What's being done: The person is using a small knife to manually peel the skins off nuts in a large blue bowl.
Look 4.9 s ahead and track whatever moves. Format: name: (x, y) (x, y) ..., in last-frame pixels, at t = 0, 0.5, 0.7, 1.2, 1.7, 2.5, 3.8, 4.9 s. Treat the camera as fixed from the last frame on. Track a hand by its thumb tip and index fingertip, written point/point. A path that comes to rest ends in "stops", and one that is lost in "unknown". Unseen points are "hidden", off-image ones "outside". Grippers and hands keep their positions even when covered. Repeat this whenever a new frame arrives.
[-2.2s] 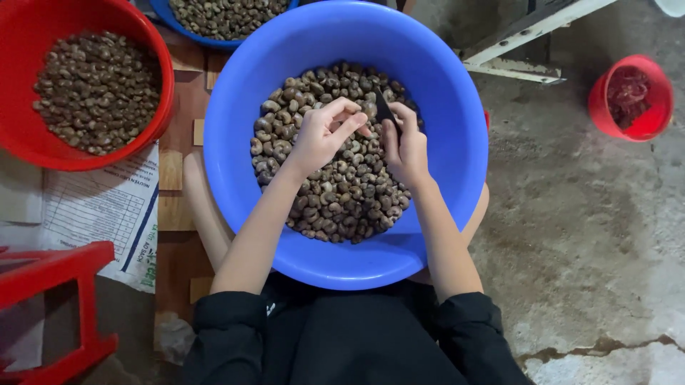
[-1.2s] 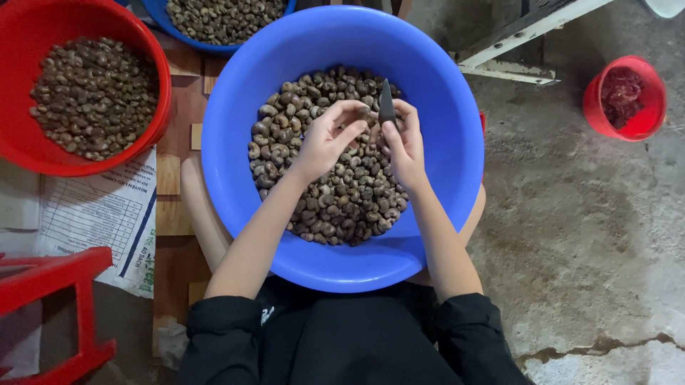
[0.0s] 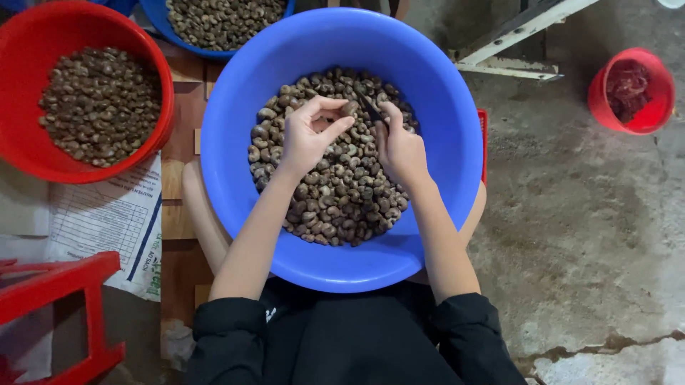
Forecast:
small dark knife: (375, 112) (370, 113) (366, 119) (390, 103) (513, 109) (471, 86) (460, 84) (417, 94)
brown cashew nut: (350, 107) (345, 108) (346, 112) (376, 130) hidden hidden hidden hidden
left hand: (352, 118)/(346, 100) (345, 117)/(343, 102) (348, 118)/(347, 103) (372, 140)/(370, 121) (345, 153)/(342, 138) (380, 129)/(364, 100) (362, 143)/(361, 150) (379, 112)/(380, 110)
right hand: (379, 125)/(381, 104) (374, 124)/(375, 108) (372, 130)/(370, 114) (384, 114)/(388, 100) (494, 108)/(516, 110) (461, 86)/(473, 85) (451, 89)/(455, 84) (402, 99)/(409, 93)

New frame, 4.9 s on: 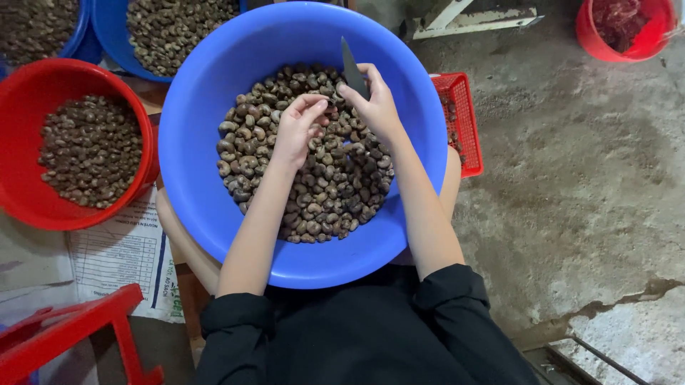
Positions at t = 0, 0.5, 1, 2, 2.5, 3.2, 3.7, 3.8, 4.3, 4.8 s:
small dark knife: (355, 77) (367, 70) (432, 56) (300, 102) (307, 96) (308, 102) (309, 105) (321, 101) (322, 97) (307, 104)
brown cashew nut: hidden hidden hidden (281, 97) (280, 99) (277, 94) (286, 100) (291, 102) (312, 116) (290, 101)
left hand: (325, 103)/(327, 100) (320, 98)/(326, 100) (321, 133)/(317, 119) (285, 101)/(278, 93) (284, 104)/(274, 99) (276, 99)/(270, 96) (282, 101)/(279, 101) (284, 100)/(286, 102) (305, 116)/(314, 124) (292, 110)/(290, 106)
right hand: (339, 86)/(348, 78) (346, 84)/(360, 59) (426, 51)/(425, 62) (310, 116)/(309, 105) (316, 111)/(311, 98) (317, 114)/(317, 104) (314, 114)/(310, 106) (314, 110)/(313, 93) (315, 112)/(316, 85) (320, 110)/(315, 101)

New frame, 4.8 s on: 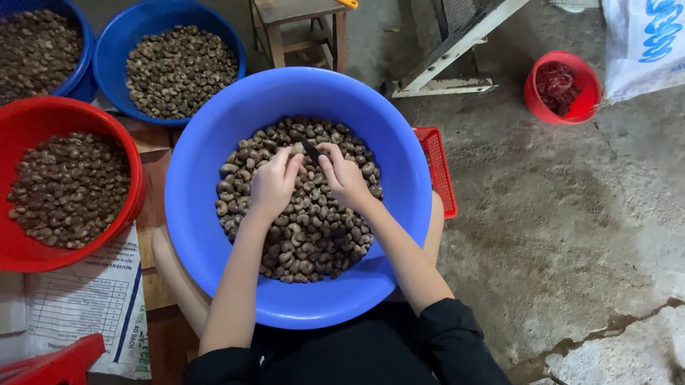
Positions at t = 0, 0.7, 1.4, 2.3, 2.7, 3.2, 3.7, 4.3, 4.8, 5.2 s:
small dark knife: (311, 152) (316, 149) (335, 147) (453, 133) (334, 130) (323, 144) (303, 145) (309, 141) (304, 149) (304, 152)
brown cashew nut: (298, 149) (286, 140) (324, 167) hidden hidden hidden hidden hidden hidden hidden
brown cashew nut: hidden hidden hidden hidden hidden (310, 159) (288, 147) (288, 146) (289, 149) (287, 153)
left hand: (300, 157)/(297, 153) (282, 147)/(293, 156) (325, 177)/(323, 167) (291, 175)/(277, 163) (317, 187)/(312, 180) (309, 163)/(312, 156) (287, 153)/(283, 147) (284, 151)/(279, 149) (287, 152)/(282, 150) (288, 156)/(284, 154)
right hand: (323, 157)/(318, 149) (325, 159)/(323, 147) (327, 160)/(328, 146) (439, 131)/(446, 128) (329, 133)/(331, 128) (312, 151)/(318, 132) (311, 154)/(309, 143) (319, 153)/(317, 141) (313, 160)/(313, 147) (313, 163)/(312, 154)

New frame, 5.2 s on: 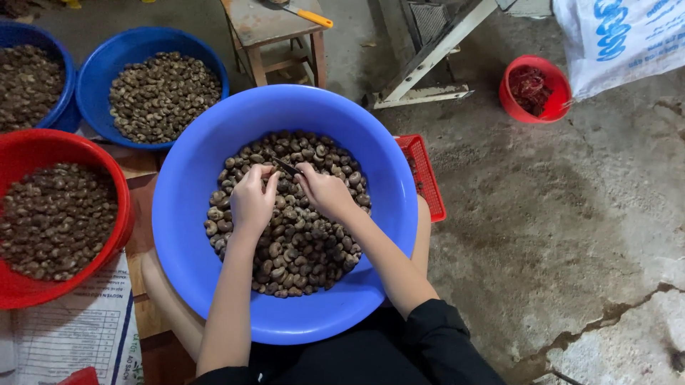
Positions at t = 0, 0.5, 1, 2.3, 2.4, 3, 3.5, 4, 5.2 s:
small dark knife: (290, 168) (303, 159) (305, 158) (290, 166) (294, 160) (295, 162) (305, 161) (304, 150) (293, 168)
brown cashew nut: (274, 170) (290, 169) (289, 163) (279, 168) (278, 163) (278, 162) (295, 177) (290, 168) (266, 165)
left hand: (275, 173)/(271, 171) (289, 174)/(286, 166) (291, 172)/(292, 164) (283, 171)/(278, 169) (281, 168)/(276, 167) (279, 169)/(275, 165) (298, 180)/(297, 175) (293, 171)/(290, 169) (261, 163)/(270, 169)
right hand: (300, 178)/(298, 170) (294, 170)/(294, 160) (297, 166)/(296, 154) (301, 174)/(298, 164) (303, 169)/(301, 158) (306, 171)/(301, 159) (300, 170)/(301, 150) (309, 160)/(301, 152) (302, 178)/(295, 166)

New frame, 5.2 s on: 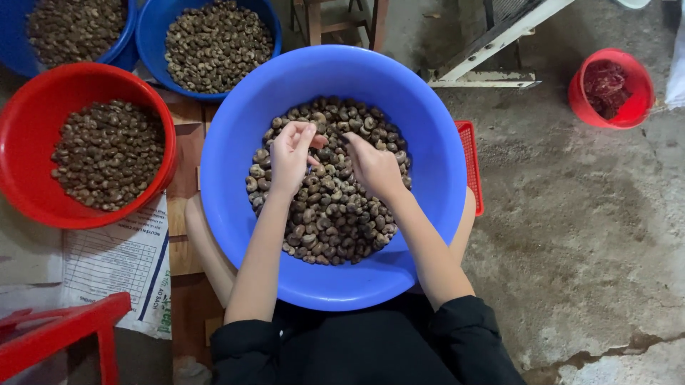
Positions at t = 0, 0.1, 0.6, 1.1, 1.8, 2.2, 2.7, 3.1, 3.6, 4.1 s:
small dark knife: (341, 136) (341, 135) (368, 121) (509, 142) (416, 104) (339, 128) (336, 133) (350, 127) (354, 119) (360, 123)
brown cashew nut: (317, 127) (319, 128) (355, 144) hidden hidden hidden hidden hidden hidden hidden
brown cashew nut: hidden hidden hidden hidden hidden (333, 133) (324, 124) (328, 118) (331, 122) (353, 145)
left hand: (313, 125)/(320, 133) (318, 128)/(322, 134) (349, 147)/(351, 145) (318, 172)/(315, 171) (345, 176)/(345, 171) (335, 135)/(332, 130) (325, 129)/(322, 123) (327, 128)/(324, 122) (332, 129)/(329, 123) (352, 149)/(353, 136)
right hand: (349, 147)/(343, 134) (349, 146)/(344, 133) (360, 129)/(361, 119) (492, 139)/(500, 140) (403, 103)/(412, 94) (348, 141)/(347, 134) (346, 145)/(344, 135) (356, 136)/(354, 127) (361, 131)/(359, 128) (352, 138)/(349, 125)

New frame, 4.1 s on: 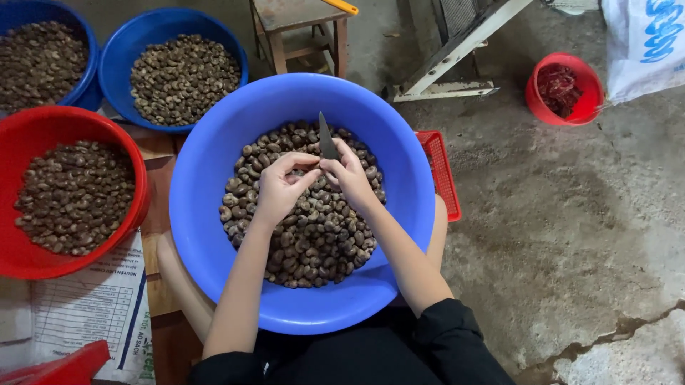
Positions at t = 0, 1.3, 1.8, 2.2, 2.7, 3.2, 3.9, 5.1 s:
small dark knife: (326, 144) (338, 144) (318, 147) (306, 154) (315, 151) (323, 141) (335, 151) (311, 154)
brown cashew nut: (321, 166) (323, 166) (298, 147) (289, 147) (286, 145) (293, 149) (315, 166) (293, 151)
left hand: (320, 171)/(320, 158) (317, 168)/(321, 157) (296, 154)/(295, 144) (288, 153)/(286, 142) (284, 154)/(283, 143) (290, 157)/(288, 145) (308, 162)/(318, 167) (298, 157)/(291, 147)
right hand: (320, 160)/(316, 147) (330, 165)/(328, 143) (329, 154)/(324, 145) (318, 163)/(314, 153) (322, 161)/(319, 149) (331, 152)/(330, 144) (320, 159)/(325, 146) (320, 162)/(317, 154)

